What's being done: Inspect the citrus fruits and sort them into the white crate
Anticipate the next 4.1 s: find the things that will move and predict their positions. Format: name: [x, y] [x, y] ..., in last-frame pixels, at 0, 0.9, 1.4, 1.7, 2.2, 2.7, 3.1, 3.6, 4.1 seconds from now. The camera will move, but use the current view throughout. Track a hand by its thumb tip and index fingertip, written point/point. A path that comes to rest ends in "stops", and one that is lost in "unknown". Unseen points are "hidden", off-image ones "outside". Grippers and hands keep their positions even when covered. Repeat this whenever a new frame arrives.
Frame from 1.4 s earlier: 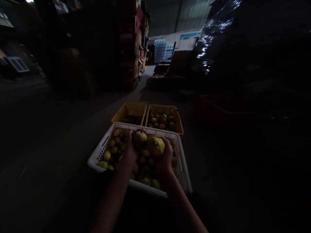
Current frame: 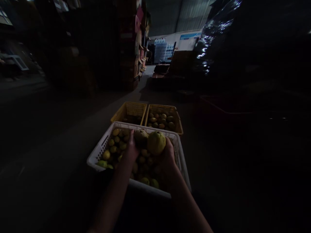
small green citrus fruit: [141, 137] [137, 134] [138, 139] [138, 138] [141, 135] [137, 129] [134, 135] [135, 133] [137, 133]
left hand: [137, 133]/[135, 128] [133, 126]/[138, 126] [128, 125]/[138, 123] [129, 126]/[138, 126] [136, 131]/[138, 129] [133, 126]/[139, 124] [128, 129]/[131, 125] [127, 131]/[132, 125] [127, 132]/[133, 126]

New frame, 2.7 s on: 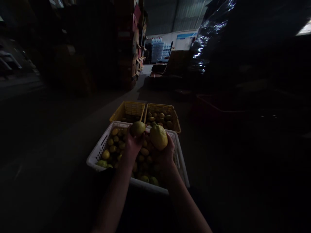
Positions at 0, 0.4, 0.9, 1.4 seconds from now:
small green citrus fruit: [138, 129] [134, 135] [135, 133] [137, 132]
left hand: [133, 125]/[139, 124] [128, 128]/[131, 125] [127, 131]/[132, 124] [127, 131]/[133, 126]

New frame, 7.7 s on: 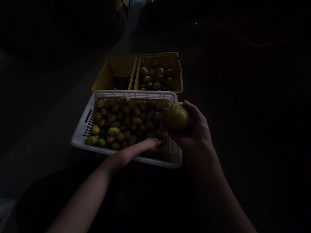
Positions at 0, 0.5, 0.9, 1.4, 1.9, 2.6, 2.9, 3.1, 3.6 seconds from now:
large round yellowish citrus fruit: [176, 116] [171, 110] [149, 116] [144, 113] [149, 110] [152, 113] stops
oval yellow-green citrus fruit: hidden hidden [103, 94] [114, 111] [118, 103] [109, 105] [110, 105] stops
right hand: [180, 100]/[180, 103] [176, 95]/[174, 97] [140, 130]/[159, 99] [137, 118]/[159, 97] [165, 99]/[151, 89] [165, 101]/[156, 91] stops

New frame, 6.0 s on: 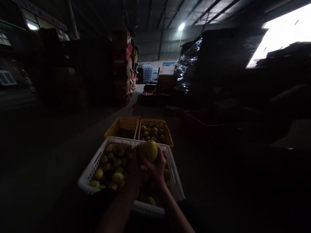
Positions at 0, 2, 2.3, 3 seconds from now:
large round yellowish citrus fruit: [148, 151] [154, 154] [156, 154] [160, 153]
right hand: [142, 153]/[151, 143] [153, 155]/[158, 147] [152, 155]/[160, 147] [162, 149]/[160, 144]

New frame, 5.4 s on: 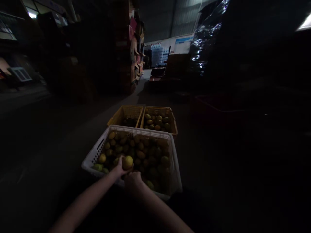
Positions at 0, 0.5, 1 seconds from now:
oval yellow-green citrus fruit: [127, 162] [151, 117] [151, 117]
left hand: [122, 152]/[124, 147] [144, 116]/[144, 116] unknown
right hand: [126, 187]/[125, 184] [128, 185]/[128, 178] [130, 187]/[130, 180]

